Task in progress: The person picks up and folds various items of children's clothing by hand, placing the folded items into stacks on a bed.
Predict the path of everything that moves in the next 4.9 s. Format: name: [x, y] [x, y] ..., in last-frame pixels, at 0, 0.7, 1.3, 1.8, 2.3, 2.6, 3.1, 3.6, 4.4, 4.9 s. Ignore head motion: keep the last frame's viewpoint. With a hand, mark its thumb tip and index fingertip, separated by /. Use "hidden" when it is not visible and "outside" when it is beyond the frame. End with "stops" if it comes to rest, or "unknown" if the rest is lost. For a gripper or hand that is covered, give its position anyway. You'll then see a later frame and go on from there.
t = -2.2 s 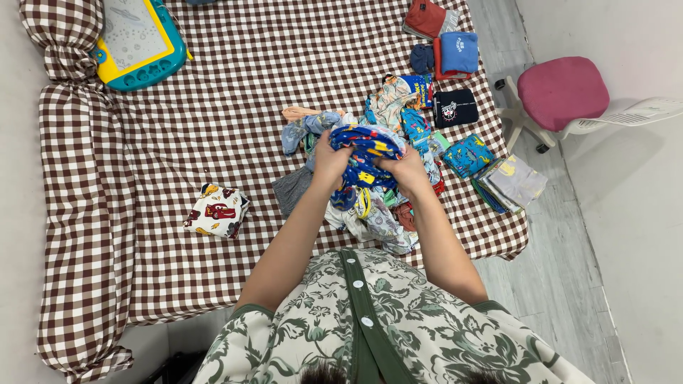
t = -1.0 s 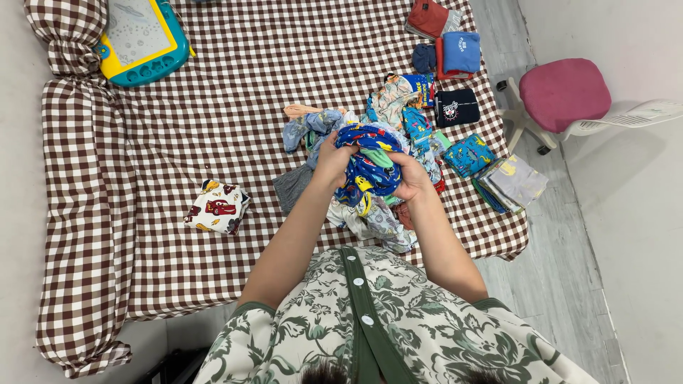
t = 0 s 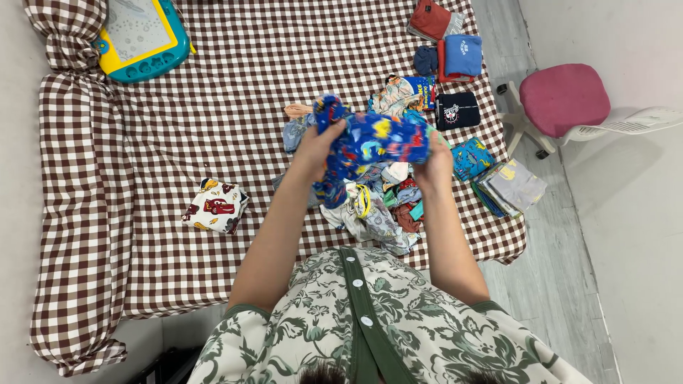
dark blue dinosaur pants with green cuffs: [363, 144] [344, 161] [370, 155] [373, 152] [363, 123] [365, 125] [366, 128] [370, 136] [373, 150] [389, 153]
left hand: [344, 122]/[347, 125] [383, 120]/[363, 129] [368, 118]/[357, 128] [374, 135]/[344, 127] [349, 105]/[344, 108] [323, 88]/[330, 93] [336, 89]/[336, 89] [378, 81]/[385, 73] [348, 86]/[346, 103] [346, 147]/[350, 171]
right hand: [433, 133]/[421, 128] [387, 138]/[389, 108] [436, 114]/[436, 109] [418, 122]/[418, 113] [444, 107]/[426, 95] [440, 103]/[435, 96] [436, 93]/[448, 88] [398, 131]/[402, 107] [395, 109]/[393, 106] [405, 109]/[403, 93]

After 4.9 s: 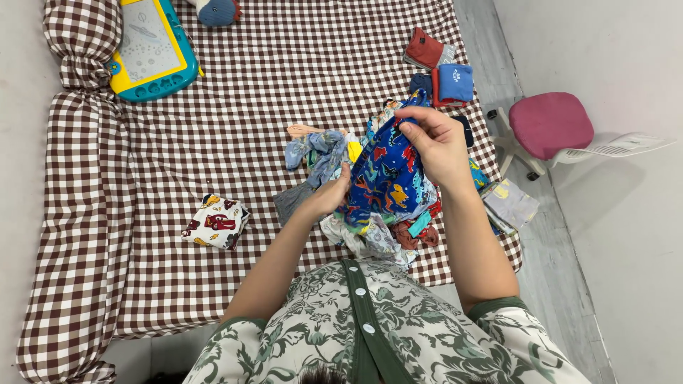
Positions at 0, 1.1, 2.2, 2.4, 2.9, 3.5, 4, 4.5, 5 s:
dark blue dinosaur pants with green cuffs: [386, 169] [374, 155] [315, 179] [295, 180] [270, 190] [295, 249] [257, 286] [224, 294] [224, 284]
left hand: [344, 164]/[348, 189] [331, 140]/[312, 113] [268, 171]/[268, 167] [254, 173]/[247, 161] [245, 229]/[269, 236] [213, 285]/[213, 285] [174, 323]/[169, 324] [157, 328]/[155, 334] [162, 325]/[154, 326]
right hand: [401, 126]/[398, 112] [429, 138]/[427, 122] [353, 163]/[350, 148] [299, 162]/[299, 151] [245, 166]/[249, 149] [349, 212]/[346, 205] [323, 254]/[319, 246] [252, 278]/[244, 269] [173, 318]/[163, 313]

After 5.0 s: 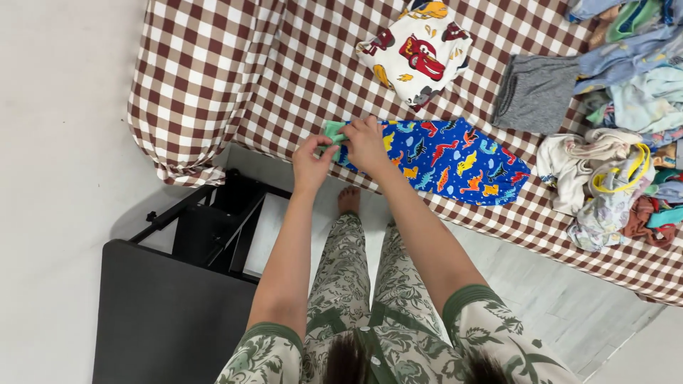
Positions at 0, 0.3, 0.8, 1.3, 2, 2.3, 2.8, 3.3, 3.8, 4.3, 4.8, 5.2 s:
dark blue dinosaur pants with green cuffs: [432, 158] [428, 156] [426, 157] [428, 158] [422, 165] [421, 172] [416, 176] [413, 175] [416, 170] stops
left hand: [336, 147]/[327, 140] [329, 153]/[326, 145] [314, 150]/[315, 133] [322, 150]/[317, 143] [385, 161]/[389, 152] [372, 145]/[365, 118] [349, 144]/[337, 135] [343, 133]/[335, 132] [341, 134]/[333, 134] [339, 136]/[333, 134] stops
right hand: [347, 142]/[340, 129] [342, 143]/[337, 131] [348, 137]/[337, 134] [337, 139]/[330, 127] [466, 156]/[470, 137] [465, 150]/[471, 139] [447, 185]/[456, 178] [433, 180]/[453, 161] [465, 163]/[469, 157] [459, 146]/[467, 135] [437, 172]/[458, 159] [460, 159]/[470, 139]

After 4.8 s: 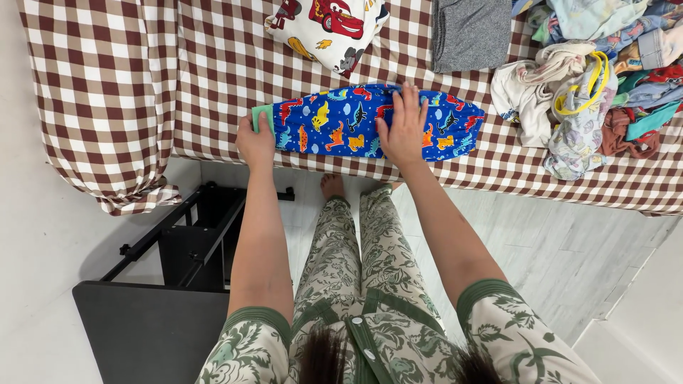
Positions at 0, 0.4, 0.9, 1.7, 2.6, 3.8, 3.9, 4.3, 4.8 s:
dark blue dinosaur pants with green cuffs: [365, 123] [369, 121] [368, 123] [376, 131] [406, 128] [437, 107] stops
light blue patterned garment: [653, 94] [653, 94] [653, 94] [653, 94] [653, 94] [653, 94] [653, 94] [676, 74] outside
left hand: [261, 113]/[257, 117] [262, 114]/[259, 121] [262, 116]/[259, 123] [312, 128]/[302, 119] [366, 155]/[363, 119] [555, 104]/[566, 75] [598, 91]/[622, 61] [633, 80]/[659, 33] [674, 48]/outside
right hand: [380, 119]/[395, 96] [402, 95]/[403, 69] [397, 91]/[397, 78] [379, 117]/[389, 90] [380, 125]/[396, 96] [637, 114]/[659, 107] [664, 84]/outside [650, 68]/[666, 50] outside

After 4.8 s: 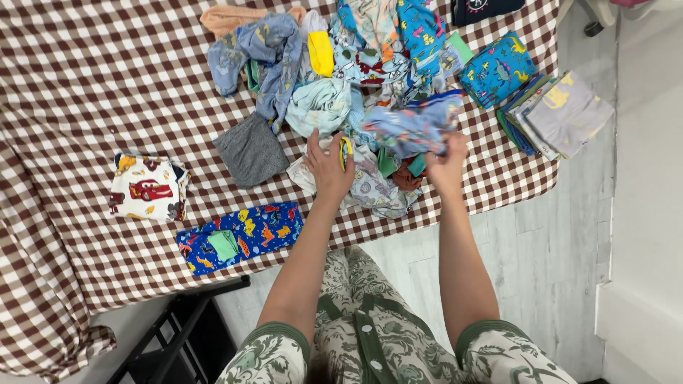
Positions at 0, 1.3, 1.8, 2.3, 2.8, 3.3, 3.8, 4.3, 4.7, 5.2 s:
turquoise dinosaur T-shirt: [420, 34] [416, 38] [430, 164] [424, 157] [561, 244] [536, 370] [610, 349] [679, 300] [602, 255] [550, 223]
light blue patterned garment: [411, 125] [430, 81] stops
peach and grey patterned garment: [378, 21] outside [357, 90] [466, 132] [463, 175] stops
left hand: [350, 157]/[340, 133] [368, 113]/[354, 103] [396, 89]/[393, 79] [509, 156]/[489, 133] outside outside [554, 306]/[545, 256] [562, 280]/[520, 239] [397, 213]/[386, 183] [337, 162]/[329, 144]
right hand: [431, 150]/[439, 138] [417, 72]/[426, 74] [469, 218]/[460, 210] [495, 136]/[519, 94] [582, 206]/[600, 131] outside outside unknown

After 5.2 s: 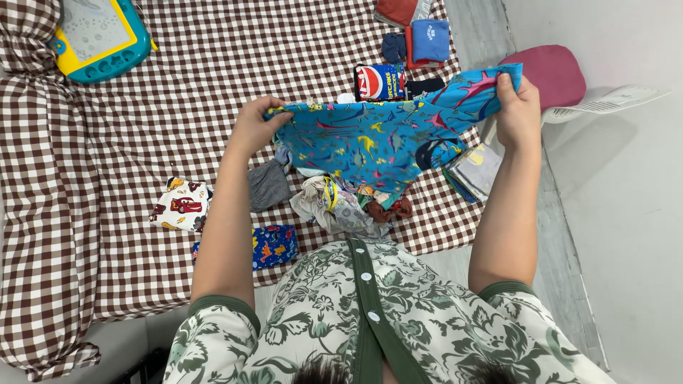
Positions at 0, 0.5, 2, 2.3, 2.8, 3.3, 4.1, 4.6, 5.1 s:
turquoise dinosaur T-shirt: [379, 139] [363, 136] [356, 165] [351, 165] [351, 158] [355, 140] [352, 125] [347, 160] [349, 174]
left hand: [289, 116]/[286, 111] [273, 104]/[277, 110] [299, 171]/[305, 171] [298, 177]/[301, 179] [292, 165]/[292, 167] [289, 141]/[290, 137] [292, 144]/[291, 138] [294, 180]/[295, 171] [298, 200]/[297, 188]
right hand: [504, 74]/[492, 77] [475, 80]/[465, 81] [410, 160]/[406, 161] [410, 170]/[404, 177] [418, 176]/[417, 177] [431, 141]/[429, 138] [427, 145]/[428, 138] [413, 187]/[409, 177] [405, 211]/[399, 199]

